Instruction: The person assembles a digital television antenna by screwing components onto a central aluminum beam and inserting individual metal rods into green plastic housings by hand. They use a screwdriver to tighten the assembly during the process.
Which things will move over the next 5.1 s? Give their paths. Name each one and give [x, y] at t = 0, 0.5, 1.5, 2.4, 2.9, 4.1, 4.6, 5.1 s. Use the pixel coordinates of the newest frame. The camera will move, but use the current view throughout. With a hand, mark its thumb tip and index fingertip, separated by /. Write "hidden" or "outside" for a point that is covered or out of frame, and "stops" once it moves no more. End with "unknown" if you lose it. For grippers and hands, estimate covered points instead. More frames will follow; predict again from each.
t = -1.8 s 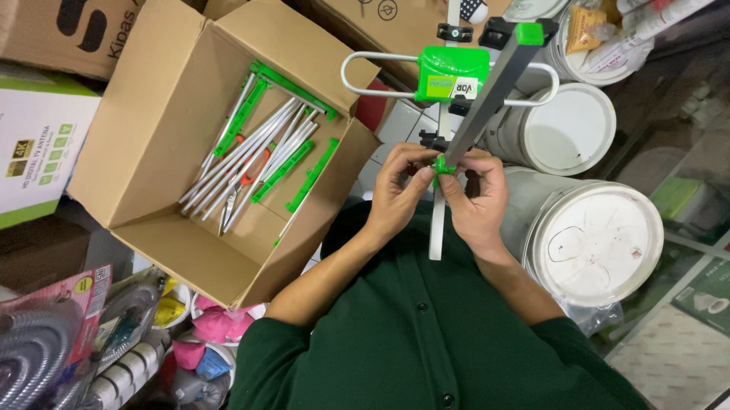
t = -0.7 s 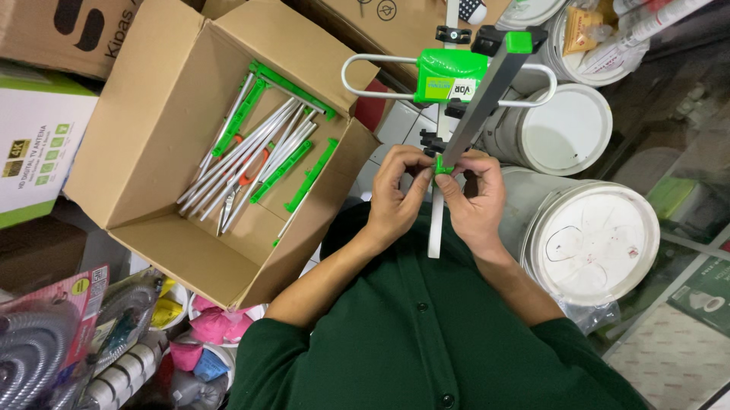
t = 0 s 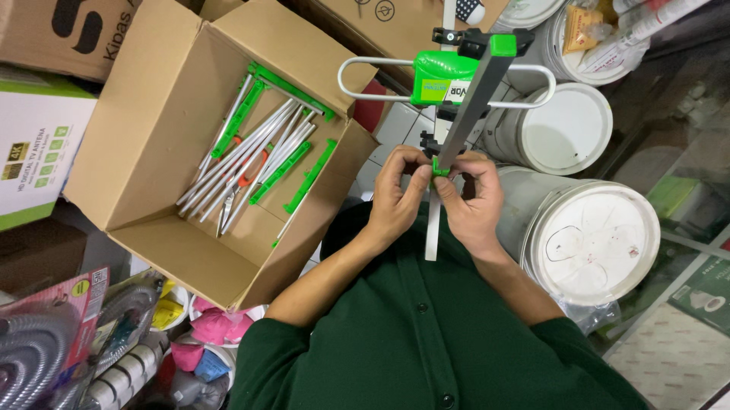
aluminum TV antenna assembly with green housing: [445, 81] [448, 80] [480, 79] [480, 55] [465, 35] [429, 8] [409, 7] [413, 12]
screwdriver with American flag handle: [468, 10] [468, 10] [468, 10] [468, 10] outside [499, 144] [482, 146] [498, 131]
left hand: [429, 166]/[425, 163] [431, 169]/[426, 160] [471, 167]/[469, 160] [469, 153]/[474, 137] [449, 139]/[446, 118] [386, 105]/[397, 81] [363, 105]/[369, 97] [369, 105]/[375, 98]
right hand: [436, 179]/[453, 167] [440, 177]/[457, 165] [495, 158]/[493, 150] [510, 150]/[515, 136] [468, 10]/outside [522, 161]/[537, 137] [501, 163]/[514, 139] [534, 151]/[552, 115]

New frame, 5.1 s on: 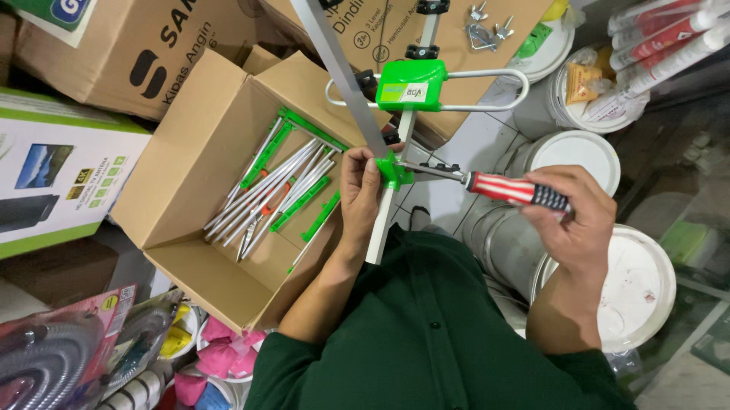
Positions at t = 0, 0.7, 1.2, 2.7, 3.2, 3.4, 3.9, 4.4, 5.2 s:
aluminum TV antenna assembly with green housing: [411, 87] [413, 91] [413, 92] [417, 97] [425, 100] [424, 101] [418, 100] [421, 106] [447, 98]
screwdriver with American flag handle: [488, 184] [497, 178] [499, 182] [500, 188] [512, 188] [511, 189] [499, 192] [503, 197] [543, 188]
left hand: [372, 161]/[377, 155] [377, 164]/[382, 159] [376, 164]/[381, 160] [382, 173]/[385, 167] [393, 174]/[395, 171] [392, 175]/[394, 171] [383, 175]/[387, 171] [389, 179]/[392, 174] [416, 173]/[418, 170]
right hand: [519, 204]/[533, 173] [534, 200]/[563, 173] [538, 204]/[563, 179] [541, 209]/[569, 180] [554, 191]/[578, 170] [545, 197]/[573, 172] [537, 208]/[561, 184] [549, 208]/[563, 187] [576, 203]/[591, 178]

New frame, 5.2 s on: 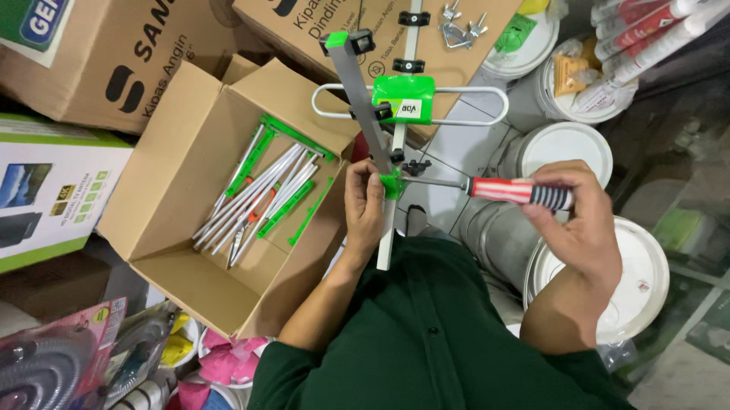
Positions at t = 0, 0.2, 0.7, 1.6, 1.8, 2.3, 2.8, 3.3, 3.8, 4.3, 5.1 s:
aluminum TV antenna assembly with green housing: [403, 100] [405, 92] [414, 85] [411, 80] [403, 78] [400, 83] [400, 83] [399, 83] [396, 81] [396, 82] [403, 84]
screwdriver with American flag handle: [488, 188] [496, 174] [516, 155] [499, 153] [485, 151] [473, 154] [475, 160] [471, 162] [466, 157] [472, 163] [479, 160]
left hand: [378, 176]/[380, 172] [380, 171]/[381, 166] [392, 163]/[394, 161] [385, 156]/[387, 153] [378, 157]/[380, 155] [376, 157]/[379, 154] [375, 158]/[379, 155] [374, 158]/[377, 155] [370, 157]/[374, 156] [371, 159]/[375, 156] [381, 158]/[390, 156]
right hand: [529, 200]/[543, 174] [533, 194]/[549, 164] [553, 168]/[556, 141] [540, 167]/[547, 145] [530, 180]/[551, 149] [520, 177]/[537, 154] [530, 170]/[540, 150] [516, 181]/[534, 159] [509, 187]/[528, 158] [521, 180]/[532, 154] [528, 169]/[535, 153]

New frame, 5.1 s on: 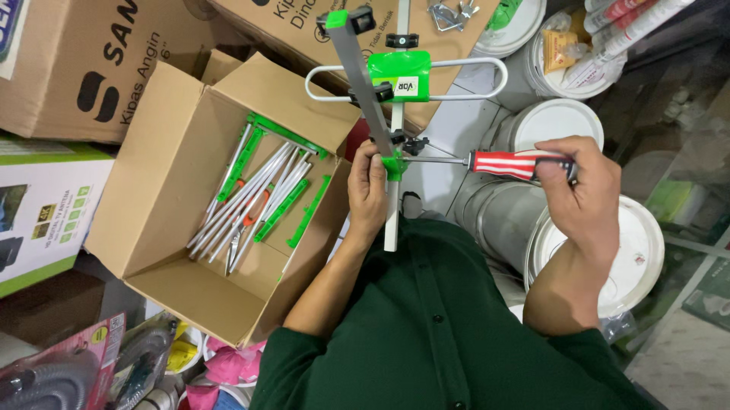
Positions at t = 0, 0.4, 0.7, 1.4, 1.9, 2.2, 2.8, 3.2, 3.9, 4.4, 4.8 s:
aluminum TV antenna assembly with green housing: [399, 79] [397, 77] [395, 78] [396, 66] [403, 61] [405, 65] [409, 80] [405, 97] [393, 113] [376, 122] [370, 123]
screwdriver with American flag handle: [489, 162] [483, 165] [482, 170] [512, 127] [417, 97] [417, 94] [390, 67] stops
left hand: [380, 157]/[389, 154] [375, 157]/[385, 151] [375, 157]/[382, 148] [389, 158]/[383, 140] [404, 150]/[394, 131] [406, 151]/[398, 133] [418, 168]/[409, 142] [418, 177]/[404, 148] [391, 184]/[377, 161] [370, 197]/[357, 178] [362, 216]/[339, 185]
right hand: [535, 164]/[541, 147] [528, 165]/[536, 151] [525, 169]/[532, 153] [551, 150]/[539, 141] [413, 106]/[422, 83] [414, 111]/[423, 79] [422, 177]/[423, 143] [423, 184]/[422, 146] [393, 191]/[394, 157] [368, 194]/[371, 161] [366, 193]/[368, 163]

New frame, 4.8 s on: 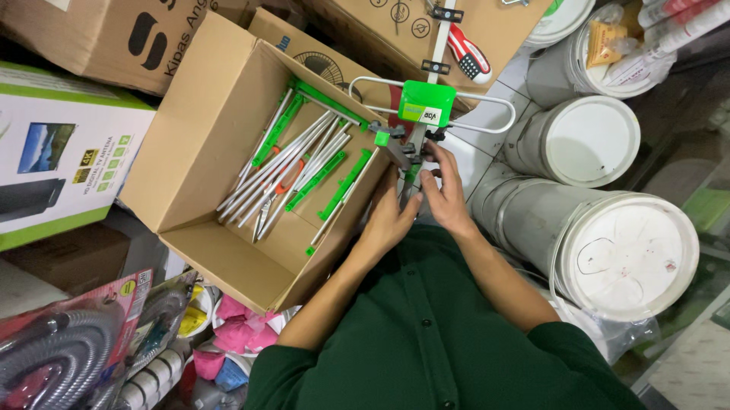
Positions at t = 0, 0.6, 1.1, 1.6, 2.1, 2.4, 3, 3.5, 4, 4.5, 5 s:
aluminum TV antenna assembly with green housing: [427, 104] [397, 115] [340, 144] stops
left hand: [419, 196]/[398, 162] [353, 270]/[339, 229] [233, 245]/[215, 212] [242, 240]/[220, 204] [246, 240]/[225, 203] [245, 241]/[226, 205] [246, 242]/[224, 203] [250, 254]/[234, 215] [250, 259]/[246, 254] [193, 233]/[192, 216] [199, 229]/[192, 211]
right hand: [425, 173]/[430, 143] [353, 227]/[348, 215] [286, 207]/[266, 196] [318, 199]/[315, 197] [323, 203]/[319, 199] [319, 207]/[317, 199] [302, 212]/[298, 198] [410, 211]/[417, 202] [305, 231]/[298, 228] [290, 199]/[277, 196] [374, 130]/[372, 94]

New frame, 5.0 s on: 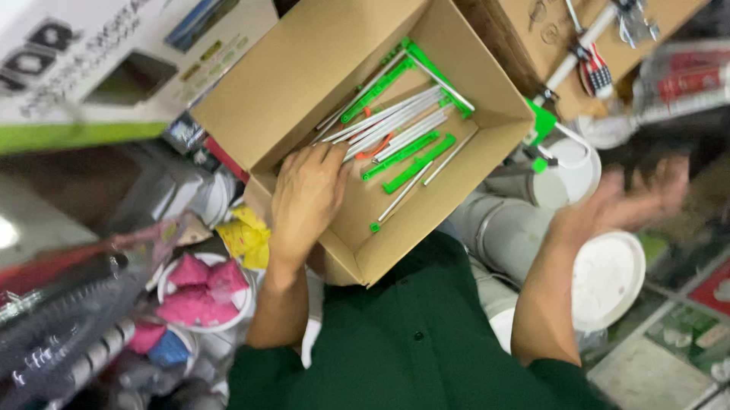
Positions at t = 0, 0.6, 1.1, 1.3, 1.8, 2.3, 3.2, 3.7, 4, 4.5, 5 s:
aluminum TV antenna assembly with green housing: [540, 122] [555, 83] [556, 94] [563, 98] [578, 116] [587, 140] [650, 139] [677, 29] outside outside outside
left hand: [349, 165]/[348, 145] [513, 196]/[547, 136] [543, 167]/[555, 144] [561, 170]/[577, 154] [589, 205]/[603, 190] [555, 171]/[545, 111] [554, 239]/[533, 198] [622, 191]/[610, 138] [601, 122]/[605, 89] [586, 97]/[580, 74] [555, 123]/[555, 110]
right hand: [546, 99]/[561, 63] [542, 72]/[564, 46] [538, 77]/[572, 46] [545, 80]/[571, 52] [555, 88]/[584, 60] [589, 107]/[620, 75] [637, 85]/[660, 45] outside outside [611, 104]/[620, 69] [609, 126]/[610, 91]

